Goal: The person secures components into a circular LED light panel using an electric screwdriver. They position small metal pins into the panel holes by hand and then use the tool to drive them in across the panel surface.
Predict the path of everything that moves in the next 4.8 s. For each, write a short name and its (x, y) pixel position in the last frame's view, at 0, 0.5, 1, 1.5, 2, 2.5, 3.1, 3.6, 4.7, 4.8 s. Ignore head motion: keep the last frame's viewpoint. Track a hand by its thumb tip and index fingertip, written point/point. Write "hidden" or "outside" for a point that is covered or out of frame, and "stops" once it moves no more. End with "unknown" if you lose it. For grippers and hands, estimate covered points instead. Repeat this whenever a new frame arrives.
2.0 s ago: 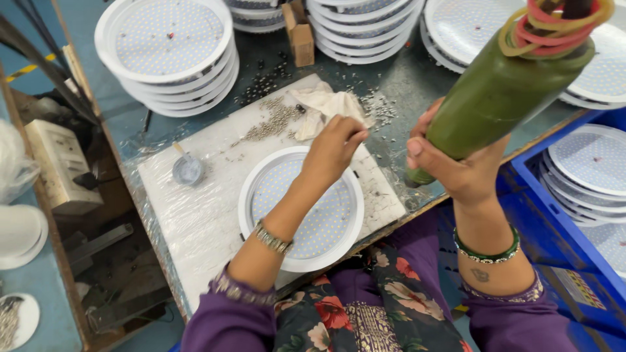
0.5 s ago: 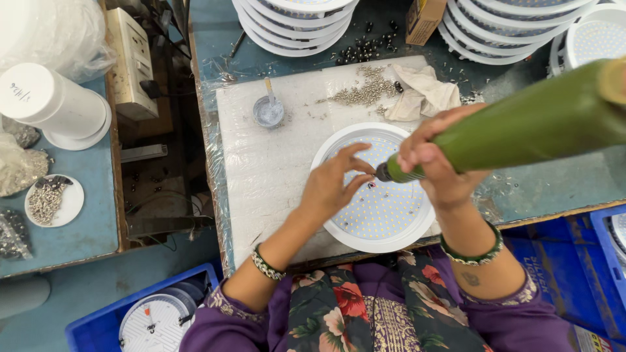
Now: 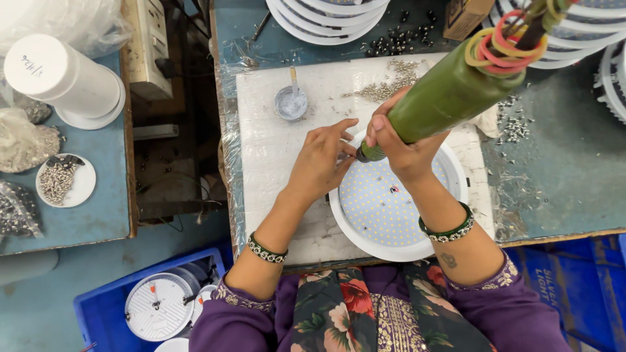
green electric screwdriver: (445, 96) (427, 82) (426, 78) (416, 83) (456, 101) (580, 171) (616, 165) outside outside outside
round white LED light panel: (397, 194) (394, 188) (397, 190) (398, 190) (398, 190) (394, 177) (396, 180) (399, 186) stops
left hand: (352, 160)/(354, 120) (351, 153)/(354, 120) (347, 141)/(341, 143) (349, 139)/(344, 144) (350, 137)/(346, 141) (371, 125)/(370, 113) (375, 122)/(374, 105) (449, 121)/(453, 111) (449, 193)/(445, 169) (449, 194)/(445, 166)
right hand: (377, 115)/(385, 112) (363, 105)/(375, 100) (361, 105)/(371, 99) (351, 115)/(365, 103) (379, 117)/(399, 102) (491, 169)/(515, 160) (552, 158)/(587, 145) outside (581, 170)/(601, 154) (568, 168)/(583, 153)

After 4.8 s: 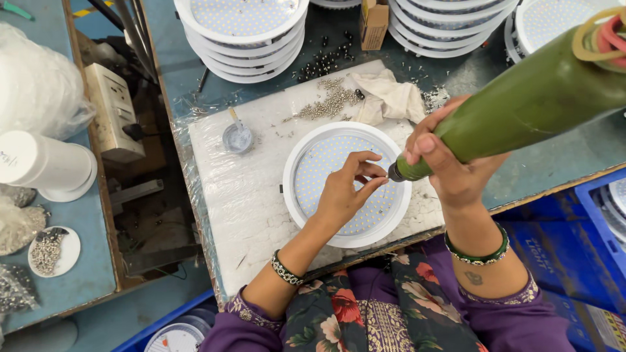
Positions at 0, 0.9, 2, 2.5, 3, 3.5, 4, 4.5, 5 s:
green electric screwdriver: (516, 106) (462, 85) (434, 77) (431, 78) (428, 75) (418, 77) (399, 84) (393, 83) (416, 78)
left hand: (385, 180)/(375, 157) (372, 153)/(367, 125) (369, 150)/(369, 122) (368, 149)/(367, 125) (367, 151)/(367, 126) (366, 153)/(363, 123) (367, 154)/(361, 125) (364, 153)/(359, 125) (361, 144)/(358, 119)
right hand: (424, 135)/(439, 120) (390, 106)/(404, 95) (375, 91)/(388, 85) (371, 87)/(385, 85) (370, 83)/(382, 80) (363, 84)/(374, 86) (350, 96)/(362, 95) (348, 97)/(360, 91) (362, 102)/(373, 87)

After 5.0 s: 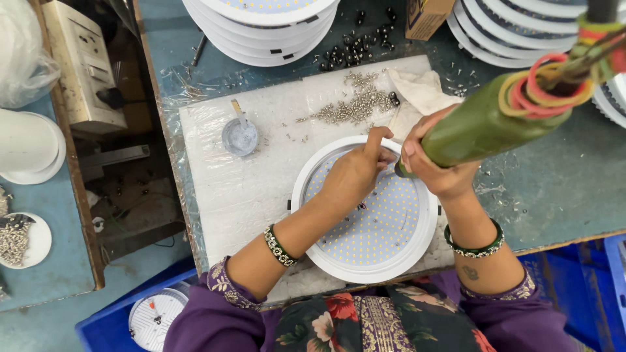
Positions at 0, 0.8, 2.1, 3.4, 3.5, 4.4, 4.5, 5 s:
green electric screwdriver: (479, 127) (443, 138) (612, 179) (510, 144) (503, 142) (467, 134) (444, 140) (460, 140)
left hand: (383, 165)/(386, 139) (383, 162)/(383, 139) (344, 158)/(337, 147) (356, 155)/(355, 143) stops
right hand: (403, 139)/(421, 124) (386, 146)/(403, 131) outside/(616, 117) (529, 193)/(473, 126) (526, 191)/(467, 126) (479, 177)/(432, 120) (452, 181)/(413, 123) (473, 190)/(428, 129)

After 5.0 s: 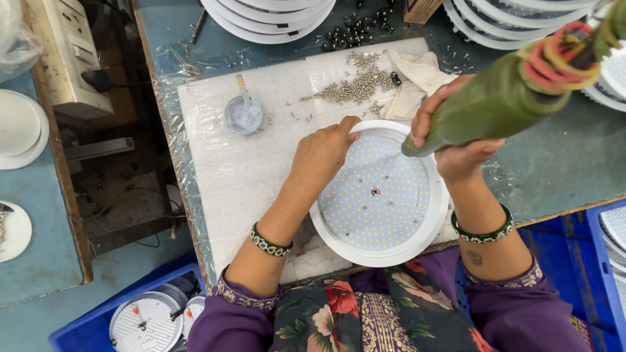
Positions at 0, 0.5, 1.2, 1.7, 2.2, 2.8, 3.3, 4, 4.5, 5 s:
green electric screwdriver: (484, 106) (506, 104) (506, 109) (511, 105) (505, 106) (543, 127) (575, 233) (555, 241) (537, 232) (538, 233)
right hand: (502, 151)/(445, 99) (534, 147)/(461, 98) (545, 142)/(465, 100) (540, 131)/(473, 93) (552, 138)/(464, 104) (573, 171)/(493, 120) (591, 281)/(531, 203) (607, 294)/(541, 213) (575, 284)/(524, 209) (476, 224)/(501, 204)

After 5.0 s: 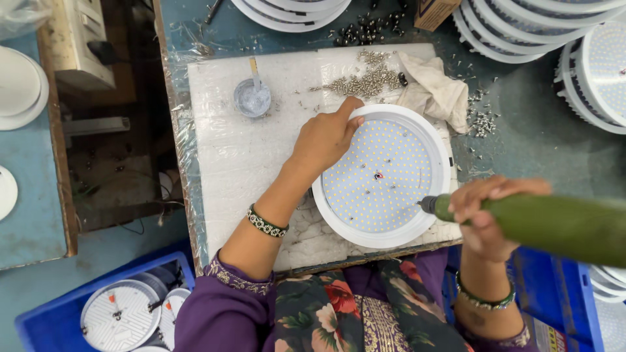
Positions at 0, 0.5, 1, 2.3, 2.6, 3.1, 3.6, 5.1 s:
green electric screwdriver: (538, 223) (512, 149) (505, 151) (480, 151) (469, 148) (466, 146) (534, 202) (488, 195)
left hand: (362, 118)/(358, 105) (360, 117)/(357, 106) (354, 104)/(354, 120) (357, 110)/(356, 114) (357, 108)/(357, 113) (358, 111)/(359, 113) (370, 119)/(360, 114) (365, 117)/(357, 111)
right hand: (479, 213)/(503, 195) (462, 142)/(480, 129) (458, 140)/(483, 125) (428, 145)/(452, 129) (420, 141)/(441, 127) (410, 151)/(426, 130) (479, 193)/(503, 178) (465, 185)/(484, 171)

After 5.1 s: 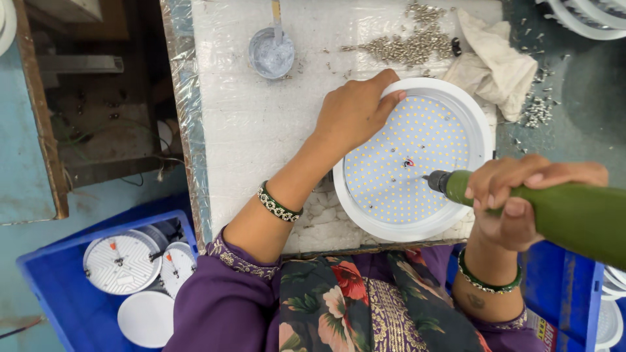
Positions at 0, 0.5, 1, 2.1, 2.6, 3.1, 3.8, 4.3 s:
green electric screwdriver: (548, 210) (556, 222) (531, 224) (513, 219) (498, 238) (504, 279) (485, 274) (459, 313)
round white LED light panel: (413, 160) (414, 162) (414, 161) (412, 157) (408, 158) (416, 159) (416, 159) (421, 173)
left hand: (401, 93)/(392, 84) (403, 94)/(393, 84) (403, 92)/(393, 87) (403, 88)/(394, 81) (402, 91)/(394, 81) (406, 91)/(397, 80) (408, 92)/(403, 70) (419, 112)/(415, 92)
right hand: (522, 195)/(547, 180) (500, 191)/(539, 181) (486, 199)/(519, 184) (502, 196)/(542, 189) (473, 205)/(511, 204) (474, 258)/(509, 242) (476, 268)/(509, 247) (435, 279)/(468, 279)

